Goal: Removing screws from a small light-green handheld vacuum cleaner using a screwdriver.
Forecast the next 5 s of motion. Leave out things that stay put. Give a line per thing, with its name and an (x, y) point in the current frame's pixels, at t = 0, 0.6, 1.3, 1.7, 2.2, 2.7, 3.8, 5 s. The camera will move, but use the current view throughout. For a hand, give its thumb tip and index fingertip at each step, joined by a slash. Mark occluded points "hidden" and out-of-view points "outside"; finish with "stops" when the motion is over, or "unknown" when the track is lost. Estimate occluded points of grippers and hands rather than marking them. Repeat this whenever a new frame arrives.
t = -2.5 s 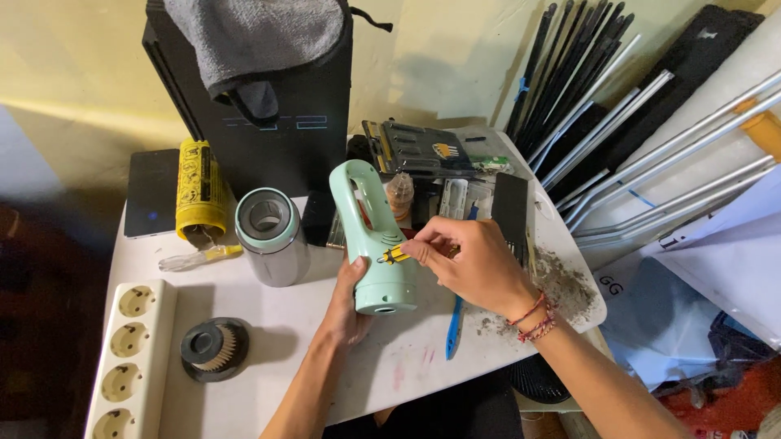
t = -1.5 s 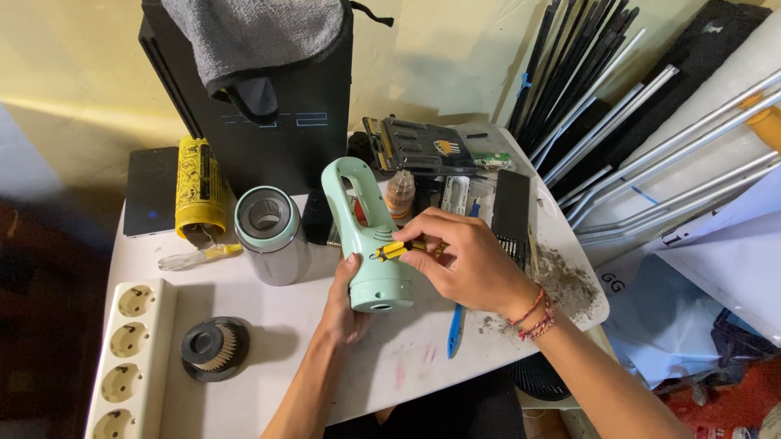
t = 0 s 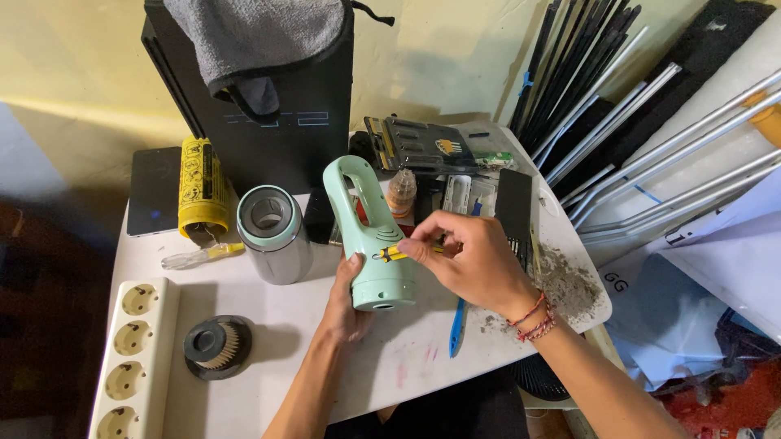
left hand: (353, 255)/(379, 245) (350, 254)/(373, 238) (350, 255)/(376, 241) (351, 255)/(375, 243) (351, 256)/(372, 241) (352, 256)/(375, 243) (357, 258)/(379, 241) (362, 258)/(370, 228)
right hand: (411, 253)/(418, 249) (410, 259)/(406, 241) (403, 258)/(404, 241) (407, 261)/(403, 240) (407, 259)/(402, 232) (409, 259)/(403, 243) (401, 263)/(407, 239) (407, 258)/(410, 244)

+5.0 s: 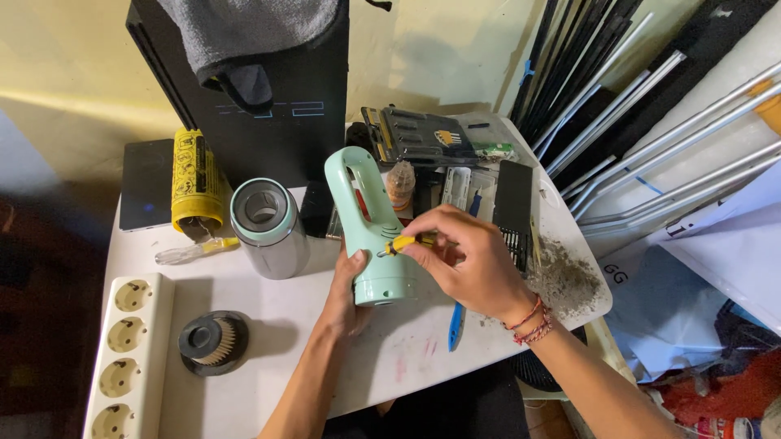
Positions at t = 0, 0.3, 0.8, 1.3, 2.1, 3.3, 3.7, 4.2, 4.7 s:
small yellow-and-black screwdriver: (403, 244) (401, 242) (403, 244) (405, 244) (401, 245) (401, 248) (400, 245) (404, 248) (425, 262)
left hand: (360, 252)/(369, 221) (358, 251)/(369, 222) (355, 252)/(374, 230) (359, 254)/(373, 230) (354, 252)/(373, 236) (354, 252)/(371, 232) (354, 251)/(370, 235) (357, 255)/(375, 229) (374, 263)/(379, 223)
right hand: (407, 251)/(409, 238) (404, 253)/(413, 227) (409, 254)/(410, 232) (404, 254)/(410, 235) (399, 258)/(401, 234) (406, 254)/(403, 238) (411, 255)/(403, 237) (402, 258)/(405, 240) (396, 261)/(410, 261)

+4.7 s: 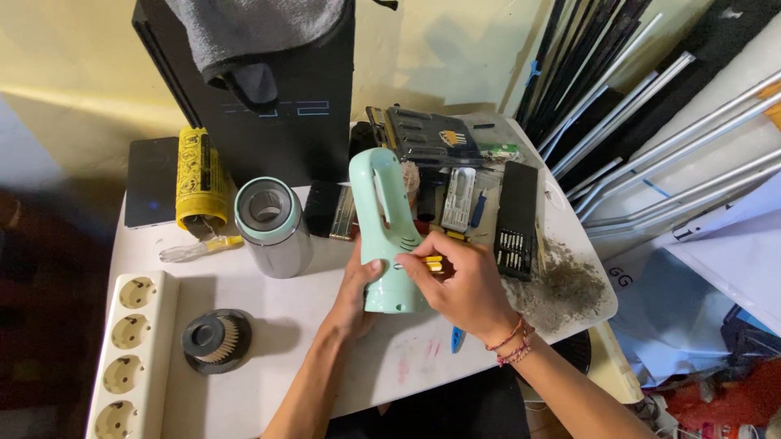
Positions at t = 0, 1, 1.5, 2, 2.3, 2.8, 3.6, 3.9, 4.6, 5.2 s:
light-green handheld vacuum body: (386, 234) (378, 231) (364, 229) (375, 227) (376, 227) (371, 228) (371, 228) (372, 228) (374, 233) (399, 252)
small yellow-and-black screwdriver: (430, 262) (406, 253) (422, 279) (424, 283) (431, 281) (401, 290) (413, 290) (400, 293) (432, 292) (442, 262)
left hand: (378, 263)/(384, 222) (361, 257)/(379, 230) (343, 246)/(370, 232) (360, 246)/(372, 222) (367, 248)/(370, 218) (356, 247)/(366, 219) (357, 249)/(373, 231) (357, 248)/(365, 221) (367, 253)/(371, 228) (391, 266)/(397, 243)
right hand: (401, 262)/(415, 262) (401, 272)/(407, 264) (408, 296)/(419, 273) (408, 292)/(419, 278) (412, 279)/(424, 280) (405, 300)/(405, 289) (392, 299)/(402, 288) (396, 304)/(403, 294) (419, 307)/(426, 292) (391, 244)/(393, 238)

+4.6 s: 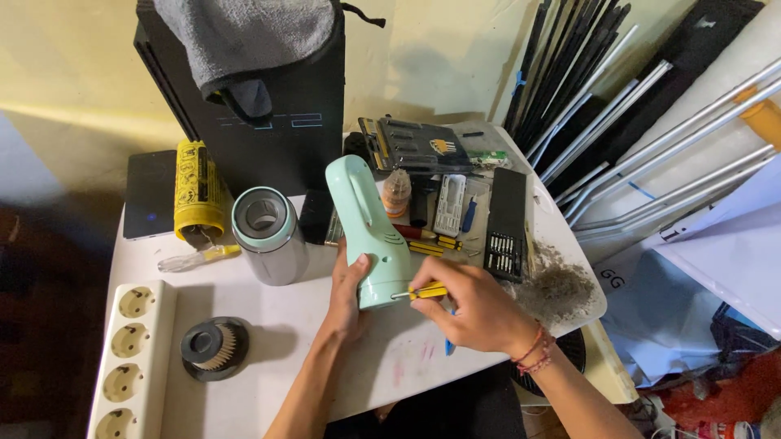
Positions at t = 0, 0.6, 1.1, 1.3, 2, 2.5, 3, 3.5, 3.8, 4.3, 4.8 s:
light-green handheld vacuum body: (371, 235) (395, 253) (392, 253) (378, 242) (379, 244) (391, 249) (387, 260) (413, 268) (422, 273) (431, 280) (421, 287)
small yellow-and-black screwdriver: (427, 291) (437, 263) (444, 242) hidden hidden hidden hidden hidden hidden hidden hidden
left hand: (365, 255)/(369, 231) (388, 267)/(394, 245) (372, 257)/(386, 234) (344, 248)/(384, 249) (343, 240)/(384, 235) (356, 245)/(384, 236) (365, 251)/(369, 220) (398, 254)/(407, 228) (439, 273)/(420, 244) (445, 277)/(433, 248) (403, 268)/(413, 251)
right hand: (414, 306)/(421, 292) (388, 246)/(389, 240) (415, 237)/(415, 245) (414, 244)/(406, 233) (434, 264)/(411, 242) (425, 275)/(408, 247) (402, 299)/(412, 247) (424, 291)/(413, 265) (429, 297)/(419, 270) (437, 303)/(425, 278) (455, 290)/(434, 282)

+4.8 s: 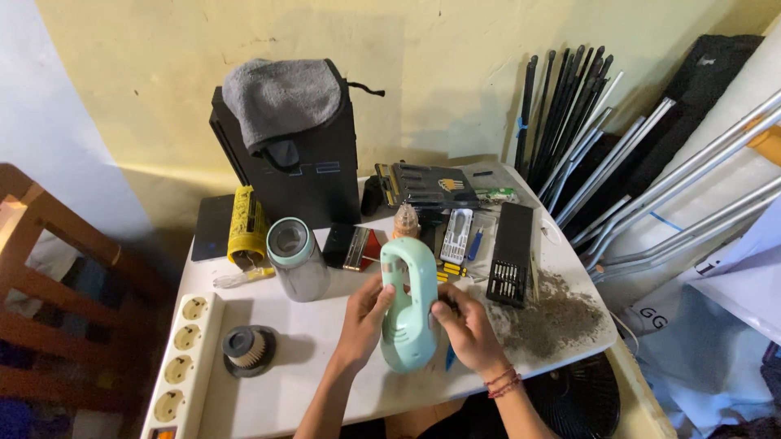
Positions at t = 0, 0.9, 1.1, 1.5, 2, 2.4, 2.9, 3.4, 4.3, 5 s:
light-green handheld vacuum body: (409, 306) (426, 301) (424, 305) (415, 326) (424, 307) (434, 307) (422, 305) (437, 323) (431, 323) (433, 343)
small yellow-and-black screwdriver: hidden hidden hidden hidden hidden hidden (491, 306) (469, 299) (456, 330) (468, 336)
left hand: (393, 288)/(405, 275) (390, 281)/(403, 268) (394, 287)/(401, 274) (385, 306)/(391, 293) (404, 282)/(408, 278) (415, 280)/(423, 272) (429, 313)/(416, 282) (437, 328)/(424, 299) (398, 293)/(428, 283) (371, 278)/(411, 288)
right hand: (435, 308)/(423, 302) (463, 327)/(436, 303) (464, 325)/(427, 316) (461, 336)/(413, 333) (467, 322)/(425, 318) (475, 313)/(427, 315) (462, 307)/(457, 289) (438, 304)/(439, 292) (416, 344)/(419, 300) (442, 339)/(448, 315)

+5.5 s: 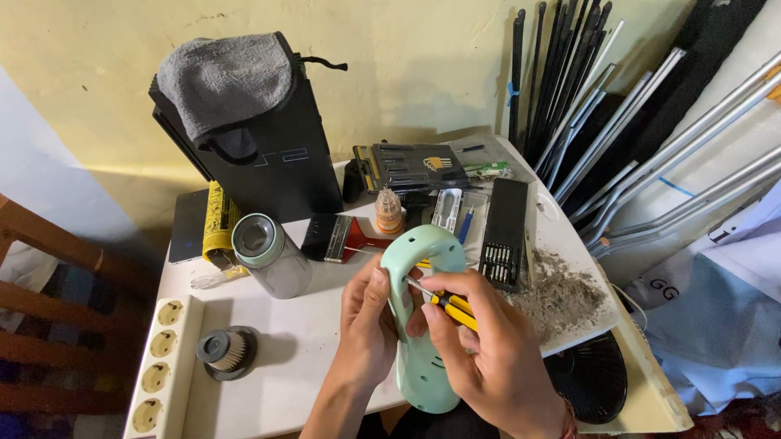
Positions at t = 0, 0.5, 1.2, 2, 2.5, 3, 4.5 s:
light-green handheld vacuum body: (423, 327) (424, 322) (421, 319) (410, 307) (416, 317) (383, 314) (369, 337)
small yellow-and-black screwdriver: (454, 309) (456, 313) (464, 312) (461, 308) (454, 301) hidden (415, 314)
left hand: (376, 269)/(415, 275) (381, 270)/(416, 274) (387, 272)/(419, 280) (408, 269)/(416, 276) (383, 259)/(414, 271) (308, 256)/(346, 266) (303, 290)/(327, 290)
right hand: (428, 311)/(431, 282) (428, 312)/(431, 282) (436, 303)/(438, 285) (439, 300)/(433, 297) (426, 301)/(437, 279) (443, 284)/(439, 292) (466, 286)/(473, 285)

